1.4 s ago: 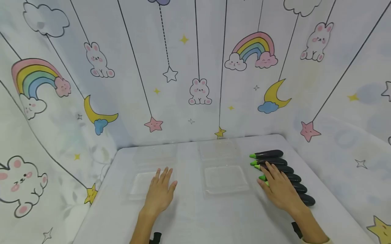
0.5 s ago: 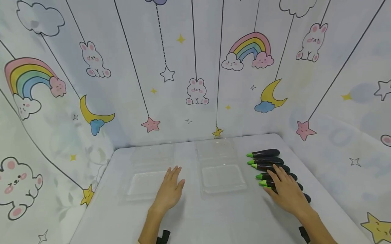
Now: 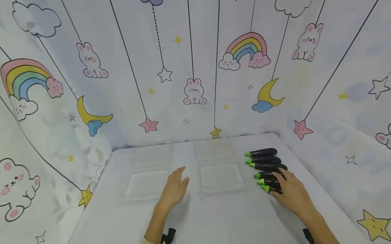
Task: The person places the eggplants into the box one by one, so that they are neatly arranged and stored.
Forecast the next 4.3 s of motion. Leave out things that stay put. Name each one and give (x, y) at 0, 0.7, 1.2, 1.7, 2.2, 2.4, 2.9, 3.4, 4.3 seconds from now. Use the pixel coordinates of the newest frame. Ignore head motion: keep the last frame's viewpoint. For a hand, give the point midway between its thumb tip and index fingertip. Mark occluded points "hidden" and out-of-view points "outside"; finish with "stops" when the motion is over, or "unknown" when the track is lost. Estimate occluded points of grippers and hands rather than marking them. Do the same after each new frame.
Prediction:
dark purple eggplant with green stem: (283, 192) (283, 192) (283, 193) (283, 193) (282, 193) (282, 193) (278, 187) (278, 184) (263, 173)
left hand: (187, 173) (194, 175) (198, 178) stops
right hand: (273, 184) (281, 191) (282, 193) (283, 194) (282, 194) (282, 194) (279, 189) (278, 184) (265, 172)

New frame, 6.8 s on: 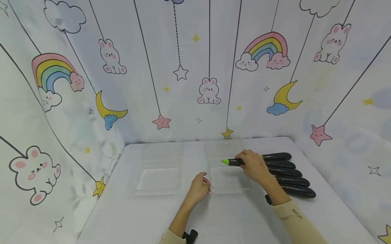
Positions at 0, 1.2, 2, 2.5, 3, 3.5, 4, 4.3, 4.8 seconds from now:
dark purple eggplant with green stem: (239, 162) (230, 164) stops
right hand: (240, 163) (230, 165) (229, 167) (229, 168) (230, 168) (234, 166) (242, 166) (249, 167) (257, 171)

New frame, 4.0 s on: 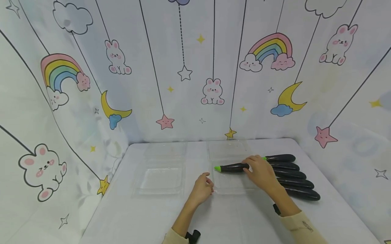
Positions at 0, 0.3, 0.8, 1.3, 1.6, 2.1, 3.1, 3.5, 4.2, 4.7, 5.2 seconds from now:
dark purple eggplant with green stem: (298, 192) (298, 192) (298, 192) (298, 192) (298, 192) (298, 192) (296, 192) (297, 192) (296, 190) (294, 186) (288, 182)
right hand: (245, 167) (252, 168) (261, 172) (268, 177) (274, 180) (284, 185) (296, 194) (297, 193) (297, 192) (294, 187) (288, 182)

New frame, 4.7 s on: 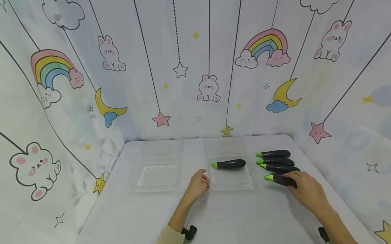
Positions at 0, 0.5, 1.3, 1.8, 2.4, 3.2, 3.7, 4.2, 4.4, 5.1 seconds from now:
dark purple eggplant with green stem: (288, 182) (283, 177) (267, 170) (258, 167) (247, 166) (237, 167) (235, 169) (234, 171) stops
right hand: (288, 182) (283, 178) (268, 170) (260, 167) (249, 167) (239, 168) (236, 170) (236, 172) stops

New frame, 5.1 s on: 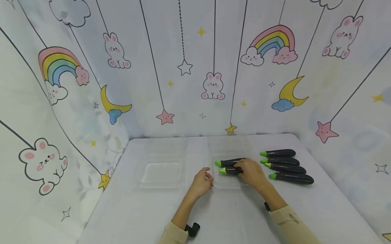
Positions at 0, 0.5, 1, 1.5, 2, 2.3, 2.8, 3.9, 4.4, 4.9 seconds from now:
right hand: (239, 172) (238, 172) (242, 170) (251, 167) (264, 167) (269, 169) (279, 173) (295, 179) stops

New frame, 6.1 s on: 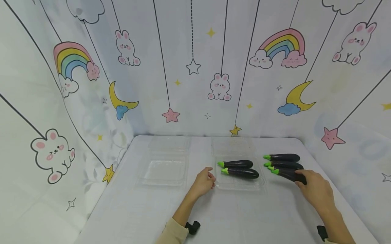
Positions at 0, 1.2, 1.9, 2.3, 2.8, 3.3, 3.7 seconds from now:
dark purple eggplant with green stem: (295, 177) (275, 171) (263, 171) (257, 170) (248, 172) (244, 175) (242, 177)
right hand: (298, 179) (280, 173) (268, 173) (262, 172) (253, 173) (248, 176) (246, 179)

